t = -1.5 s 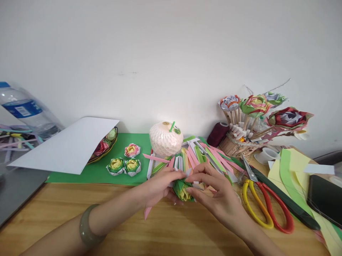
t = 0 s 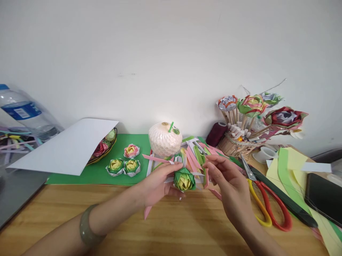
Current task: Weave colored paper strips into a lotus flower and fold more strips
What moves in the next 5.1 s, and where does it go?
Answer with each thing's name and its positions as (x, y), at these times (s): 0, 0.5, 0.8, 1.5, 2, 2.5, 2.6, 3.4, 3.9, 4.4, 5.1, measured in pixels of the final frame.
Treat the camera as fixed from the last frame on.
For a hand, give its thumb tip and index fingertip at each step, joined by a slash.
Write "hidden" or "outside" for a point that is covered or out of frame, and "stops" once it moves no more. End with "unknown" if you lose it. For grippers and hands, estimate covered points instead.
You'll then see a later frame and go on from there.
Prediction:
green and yellow paper lotus with white points: (184, 181) (188, 174) (191, 183) (190, 170) (189, 170) (189, 169) (189, 169) (190, 172) (188, 171) (184, 163) (186, 169)
left hand: (185, 164)/(189, 167) (173, 148)/(194, 165) (175, 152)/(197, 169) (192, 180)/(180, 139) (182, 174)/(193, 164) (180, 171)/(190, 167) (179, 171)/(191, 166) (179, 173)/(193, 170) (183, 176)/(195, 170) (181, 172)/(194, 166) (183, 175)/(194, 169)
right hand: (207, 164)/(205, 160) (201, 172)/(196, 169) (204, 174)/(198, 176) (205, 173)/(202, 174) (200, 174)/(197, 174) (195, 174)/(196, 176) (194, 175)/(196, 175) (196, 177)/(196, 181) (197, 175)/(193, 179) (198, 173)/(190, 168) (195, 176)/(193, 179)

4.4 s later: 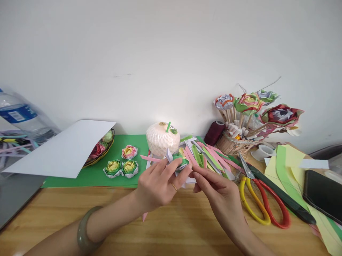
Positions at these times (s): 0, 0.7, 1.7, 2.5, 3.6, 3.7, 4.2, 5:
green and yellow paper lotus with white points: (181, 163) (183, 168) stops
left hand: (179, 172)/(191, 166) (180, 175)/(191, 169) (181, 176)/(192, 173) (183, 178)/(194, 173) (186, 176)/(188, 175) (186, 177)/(188, 175) (187, 176)/(183, 166) (183, 177)/(190, 176)
right hand: (196, 173)/(187, 168) (192, 176)/(190, 179) (190, 182)/(189, 184) (199, 178)/(193, 178) (189, 182)/(193, 186) (189, 183)/(193, 187) (195, 171)/(191, 173) (198, 174)/(193, 173)

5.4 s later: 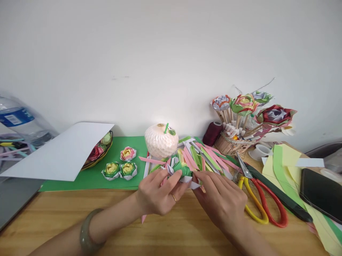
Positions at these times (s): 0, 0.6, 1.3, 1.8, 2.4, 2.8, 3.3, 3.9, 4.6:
green and yellow paper lotus with white points: (182, 171) (185, 183) (183, 194) (180, 190) (184, 176) (182, 170) (184, 169) (183, 167) (184, 170)
left hand: (184, 180)/(184, 176) (179, 175)/(184, 174) (181, 172)/(187, 188) (181, 171)/(184, 184) (181, 167)/(187, 168) (181, 169)/(184, 158) (185, 176)/(187, 161) (183, 174)/(181, 153) (188, 176)/(185, 160)
right hand: (200, 178)/(194, 178) (196, 173)/(191, 171) (188, 180)/(188, 186) (188, 181)/(184, 183) (199, 168)/(196, 170) (194, 181)/(192, 177) (193, 178)/(193, 176) (188, 177)/(190, 177) (196, 179)/(192, 178)

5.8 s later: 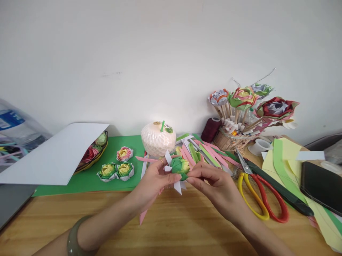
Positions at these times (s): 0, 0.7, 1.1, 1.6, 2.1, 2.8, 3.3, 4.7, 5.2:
left hand: (184, 173)/(181, 156) (184, 174)/(180, 156) (186, 177)/(181, 158) (184, 175)/(181, 160) (185, 178)/(177, 160) (186, 181)/(177, 160) (184, 177)/(174, 159) (178, 170)/(181, 166) (177, 167)/(179, 168)
right hand: (187, 176)/(186, 184) (187, 175)/(183, 181) (184, 179)/(186, 186) (185, 177)/(185, 181) (192, 177)/(188, 176) (190, 176)/(191, 183) (196, 180)/(192, 177) (199, 181)/(195, 178) (190, 177)/(190, 179)

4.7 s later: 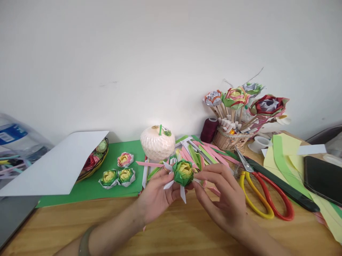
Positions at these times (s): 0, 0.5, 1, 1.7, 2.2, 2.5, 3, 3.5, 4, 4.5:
left hand: (176, 172)/(179, 168) (176, 169)/(179, 170) (176, 172)/(172, 154) (181, 179)/(170, 151) (178, 176)/(176, 157) (181, 178)/(181, 164) stops
right hand: (198, 182)/(193, 179) (189, 179)/(189, 181) (188, 172)/(192, 179) (187, 174)/(190, 180) (184, 179)/(184, 176) (186, 180)/(186, 183) (190, 180)/(186, 183) (188, 175)/(187, 183) (184, 180)/(187, 186) (188, 177)/(188, 189)

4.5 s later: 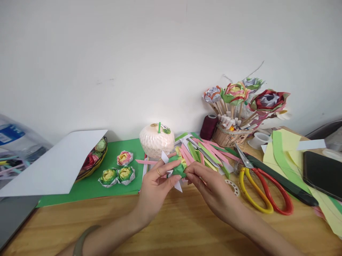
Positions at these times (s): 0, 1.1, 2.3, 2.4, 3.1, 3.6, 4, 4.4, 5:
green and yellow paper lotus with white points: (177, 168) (180, 168) (180, 169) (179, 167) (181, 169) (180, 168) (181, 169) (180, 172) (178, 180)
left hand: (180, 175)/(181, 161) (177, 175)/(184, 162) (180, 177)/(184, 163) (180, 176)/(183, 163) (180, 175)/(179, 163) (179, 173)/(176, 163) (178, 173)/(176, 161) (173, 169)/(179, 159) (172, 164)/(177, 165)
right hand: (188, 174)/(187, 186) (185, 176)/(188, 185) (185, 178)/(189, 186) (185, 177)/(187, 183) (186, 175)/(190, 179) (192, 178)/(188, 173) (191, 185)/(182, 180) (195, 176)/(189, 167) (188, 192)/(183, 187)

